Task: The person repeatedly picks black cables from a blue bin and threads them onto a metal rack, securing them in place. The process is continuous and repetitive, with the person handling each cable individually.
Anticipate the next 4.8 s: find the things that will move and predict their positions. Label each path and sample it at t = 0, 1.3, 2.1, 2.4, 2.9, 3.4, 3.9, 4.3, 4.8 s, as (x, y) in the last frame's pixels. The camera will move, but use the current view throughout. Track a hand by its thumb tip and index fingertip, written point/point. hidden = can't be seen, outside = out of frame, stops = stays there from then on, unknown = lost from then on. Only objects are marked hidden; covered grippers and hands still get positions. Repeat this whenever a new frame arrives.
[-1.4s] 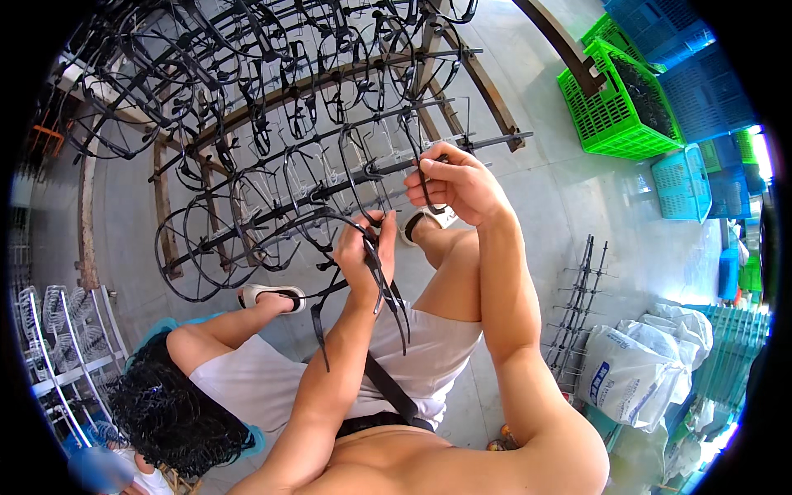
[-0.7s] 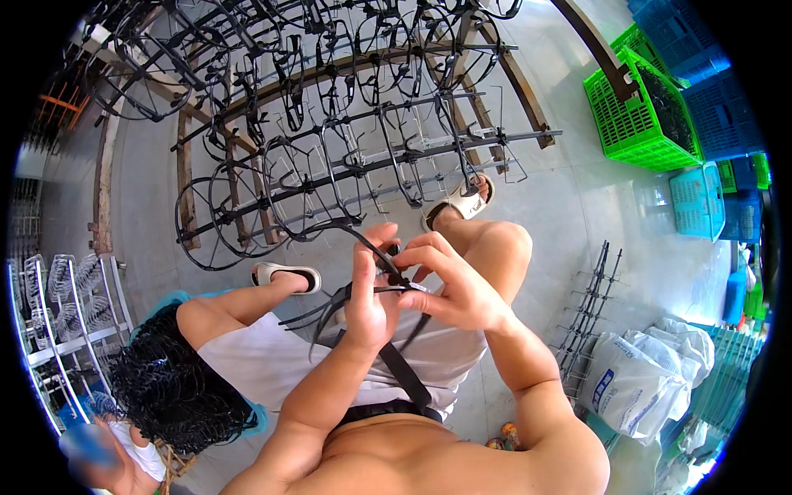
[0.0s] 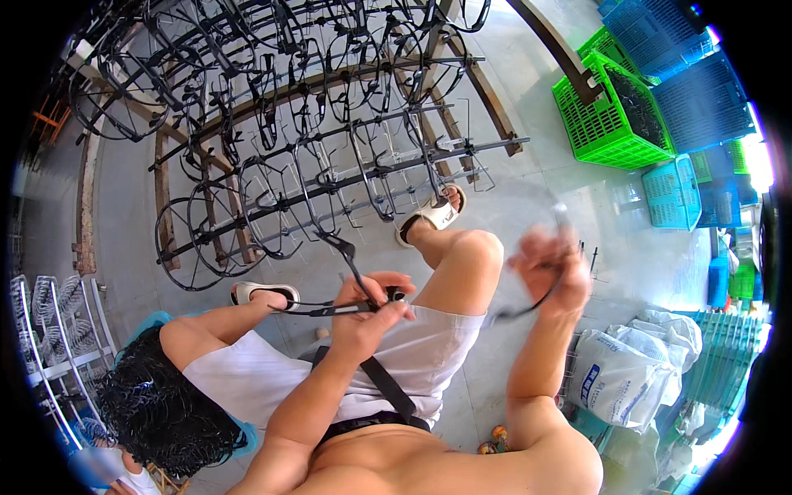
black eyeglass frame: (551, 254) (470, 154) (475, 158) (469, 180) (469, 180) (469, 180) hidden hidden hidden
black eyeglass frame: (346, 307) (414, 221) (411, 224) (432, 323) (355, 346) (378, 314) (569, 146) (475, 133) (478, 133)
black eyeglass frame: (350, 266) (372, 261) (371, 272) (412, 316) (283, 300) (327, 317) (326, 313) (397, 256) (390, 251)
left hand: (401, 309)/(383, 300) (447, 200)/(438, 206) (448, 210)/(435, 213) (497, 330)/(484, 315) (384, 339)/(391, 312) (309, 359)/(336, 320) (390, 285)/(391, 249) (406, 212)/(403, 200) (407, 215)/(404, 205)
right hand: (566, 251)/(552, 248) (469, 132)/(462, 137) (475, 134)/(468, 144) (490, 160)/(492, 161) (382, 290)/(344, 293) (392, 343)/(378, 340) (598, 156)/(585, 146) (492, 125)/(484, 128) (497, 126)/(488, 128)

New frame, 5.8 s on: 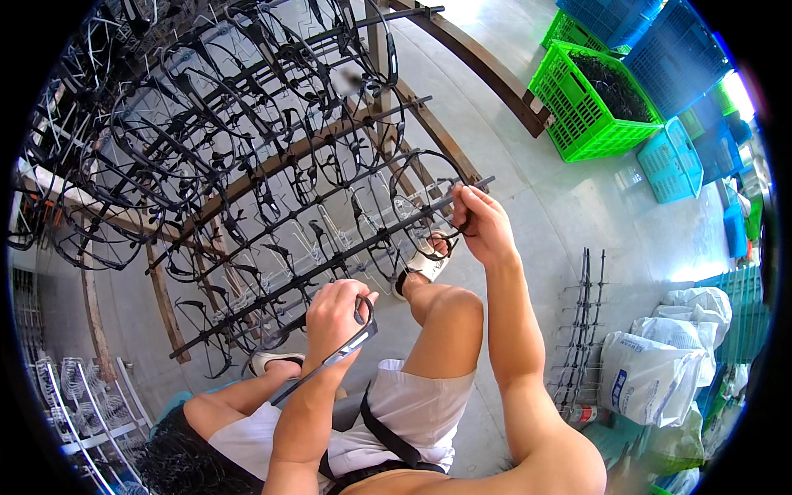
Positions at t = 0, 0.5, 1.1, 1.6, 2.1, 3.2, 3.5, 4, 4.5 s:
black eyeglass frame: (355, 337) (348, 331) (318, 331) (482, 231) (393, 226) (384, 246) (411, 243) hidden hidden
left hand: (371, 297)/(361, 293) (373, 294)/(363, 289) (342, 342)/(355, 285) (360, 311)/(352, 293) (370, 300)/(367, 298) (360, 279)/(357, 275) (395, 265)/(393, 267) (210, 432)/(181, 435) (221, 463)/(188, 465)
right hand: (469, 189)/(454, 190) (472, 224)/(467, 210) (412, 312)/(408, 283) (503, 239)/(478, 236) (409, 198)/(400, 209) (425, 235)/(418, 232) (455, 216)/(449, 222) (330, 294)/(335, 258) (193, 438)/(199, 447)

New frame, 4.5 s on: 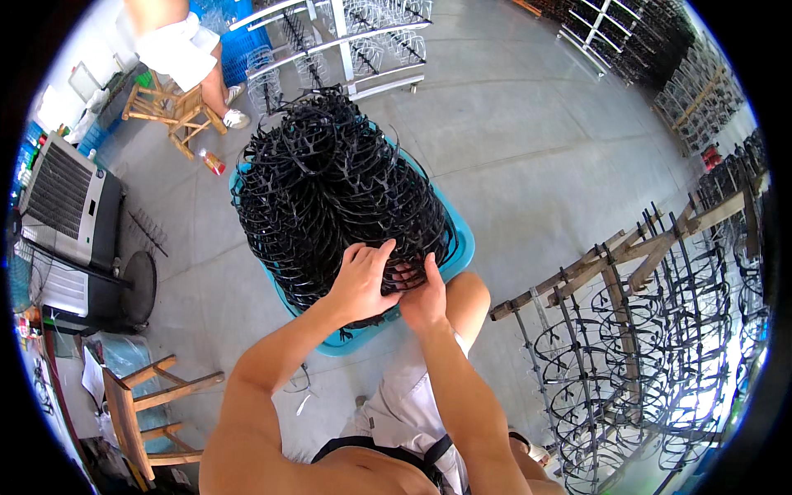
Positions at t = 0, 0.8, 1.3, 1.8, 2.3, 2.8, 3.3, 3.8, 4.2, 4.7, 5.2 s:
black eyeglass frame: hidden (466, 279) (473, 381) (547, 450) (607, 491) (596, 452) (595, 448) hidden hidden hidden (609, 458)
black eyeglass frame: hidden (462, 276) (468, 367) (472, 385) (523, 457) (536, 460) (537, 451) (548, 446) (549, 436) (570, 445) (597, 489)
black eyeglass frame: hidden (458, 274) (463, 360) (466, 384) (523, 453) (536, 453) (534, 444) (540, 436) (538, 430) (561, 432) (572, 443)
black eyeglass frame: hidden (455, 271) (458, 353) (463, 383) (523, 450) (539, 444) (534, 436) (536, 431) (533, 427) (559, 429) (577, 437)
left hand: (396, 294)/(394, 241) (396, 287)/(389, 260) (486, 354)/(513, 356) (510, 393)/(519, 387) (547, 449)/(571, 448) (559, 456)/(567, 457) (563, 452)/(571, 452) (574, 451)/(576, 450) (571, 449)/(574, 448) (584, 469)/(592, 452) (580, 447)/(589, 450)
right hand: (430, 257)/(410, 256) (478, 284)/(458, 274) (470, 401)/(455, 378) (561, 439)/(547, 435) outside/(604, 487) (607, 458)/(604, 450) (603, 460)/(602, 450) (582, 472)/(585, 468) (588, 461)/(591, 459) (580, 463)/(584, 452) outside

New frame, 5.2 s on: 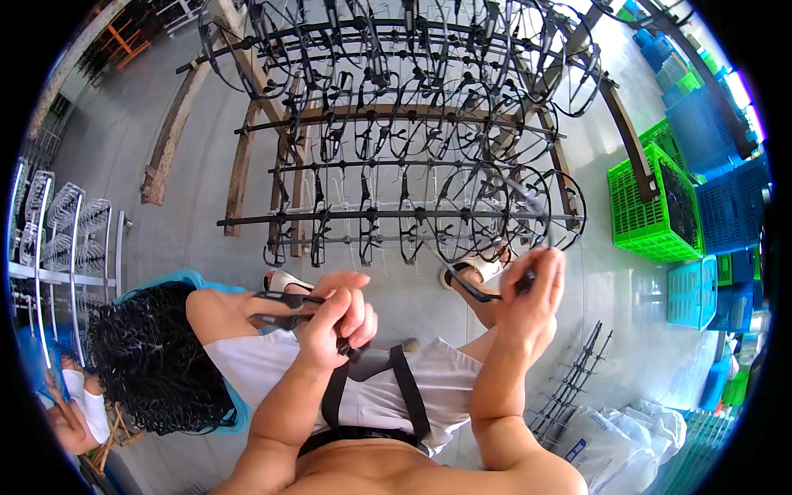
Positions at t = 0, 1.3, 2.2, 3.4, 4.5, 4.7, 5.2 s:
black eyeglass frame: (520, 247) (465, 203) (447, 210) (447, 234) (450, 214) stops
black eyeglass frame: (303, 316) (365, 284) (330, 308) (360, 289) (436, 280) (434, 257) (394, 207)
black eyeglass frame: (297, 307) (346, 284) (317, 309) (345, 297) (288, 312) (306, 314) (291, 312)
left hand: (342, 294)/(363, 279) (401, 251)/(401, 246) (377, 267)/(374, 260) (397, 254)/(396, 246) (343, 268)/(343, 248) (356, 262)/(349, 238) (334, 262)/(332, 252)
right hand: (554, 252)/(533, 256) (472, 183)/(473, 179) (456, 193)/(447, 186) (462, 244)/(473, 224) (497, 267)/(485, 249) (468, 255)/(459, 247) (399, 199)/(390, 204)

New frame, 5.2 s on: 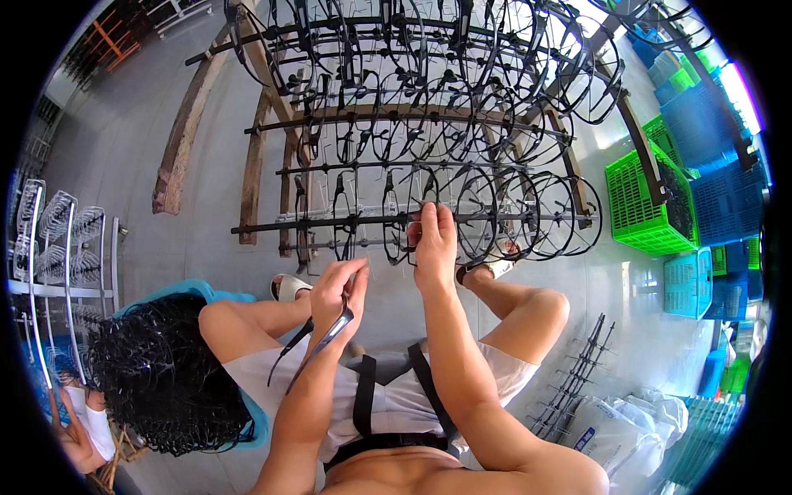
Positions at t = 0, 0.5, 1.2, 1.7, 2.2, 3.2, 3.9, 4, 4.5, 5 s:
black eyeglass frame: (328, 328) (326, 317) (327, 317) (422, 319) (370, 219) (354, 256) (324, 241) stops
left hand: (366, 271)/(364, 261) (371, 265)/(367, 255) (364, 262)/(364, 251) (316, 298)/(337, 283) (367, 268)/(348, 241) (336, 265)/(334, 250) (220, 367)/(200, 353) (217, 369)/(201, 354) (190, 370)/(196, 358) (236, 367)/(227, 363)
right hand: (430, 204)/(420, 208) (432, 225)/(422, 216) (423, 252)/(434, 234) (436, 310)/(422, 311) (383, 217)/(377, 217) (377, 262)/(386, 234) (313, 306)/(314, 286) (256, 349)/(248, 337) (218, 358)/(222, 368) (221, 362)/(222, 374)

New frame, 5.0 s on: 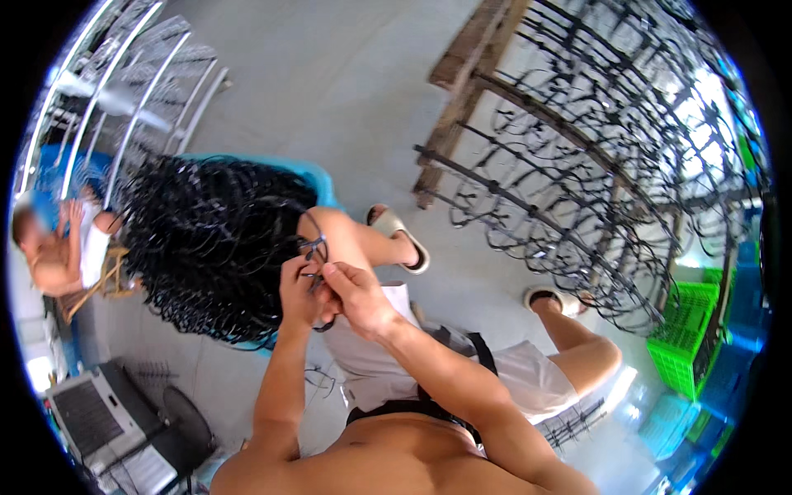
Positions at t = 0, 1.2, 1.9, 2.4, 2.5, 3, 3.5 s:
black eyeglass frame: (314, 262) (503, 198) (501, 195) (500, 196) (491, 202) (498, 201) hidden
left hand: (318, 277)/(313, 269) (475, 241)/(484, 235) (472, 243)/(480, 235) (483, 237)/(486, 227) (482, 238)/(484, 230) (492, 220)/(493, 214) (464, 201)/(464, 195)
right hand: (325, 269)/(315, 282) (521, 195)/(509, 197) (523, 195)/(510, 194) (495, 236)/(509, 215) (492, 240)/(511, 222) (501, 224)/(514, 212) (488, 271)/(503, 248)

